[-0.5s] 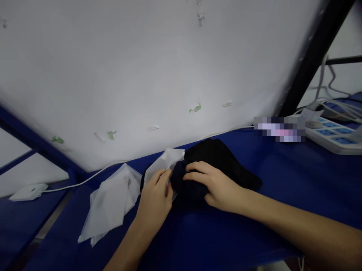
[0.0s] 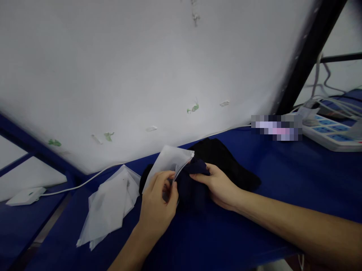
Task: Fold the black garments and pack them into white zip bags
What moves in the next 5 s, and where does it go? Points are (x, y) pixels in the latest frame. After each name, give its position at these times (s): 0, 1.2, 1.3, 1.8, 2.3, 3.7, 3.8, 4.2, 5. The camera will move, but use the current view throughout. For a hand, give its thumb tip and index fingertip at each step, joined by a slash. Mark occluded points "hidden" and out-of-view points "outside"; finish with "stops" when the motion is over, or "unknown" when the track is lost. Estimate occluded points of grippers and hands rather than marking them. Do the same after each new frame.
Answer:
white translucent zip bag: (169, 166) (175, 164) (174, 164) (180, 165) (185, 174) (175, 169) (175, 167) (176, 170) (191, 158)
dark navy garment: (191, 184) (188, 179) (186, 175) (189, 174) (188, 179) (176, 172) (176, 172) hidden hidden
left hand: (173, 183)/(176, 173) (180, 188)/(181, 187) (176, 188)/(175, 190) (184, 190)/(186, 197) (198, 208)/(190, 193) (179, 187)/(188, 175) (175, 186)/(184, 175) (191, 184)/(193, 179) (170, 178)/(170, 177)
right hand: (189, 177)/(185, 171) (188, 168)/(182, 160) (185, 182)/(180, 157) (187, 177)/(183, 165) (206, 183)/(195, 182) (197, 164)/(194, 164) (197, 166)/(193, 166) (200, 181)/(189, 181) (217, 145)/(214, 147)

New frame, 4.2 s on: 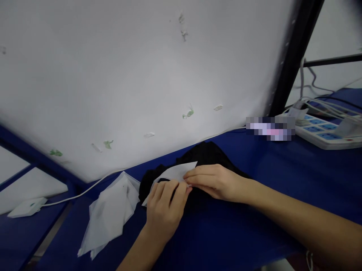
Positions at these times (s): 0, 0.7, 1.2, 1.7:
white translucent zip bag: (172, 176) (187, 164) (186, 166) (225, 133)
left hand: (186, 189)/(187, 184) (167, 184)/(167, 183) (164, 183)/(164, 178) (172, 223)/(173, 195)
right hand: (194, 186)/(184, 186) (211, 150)/(208, 151) (199, 160)/(198, 157) (236, 136)/(238, 139)

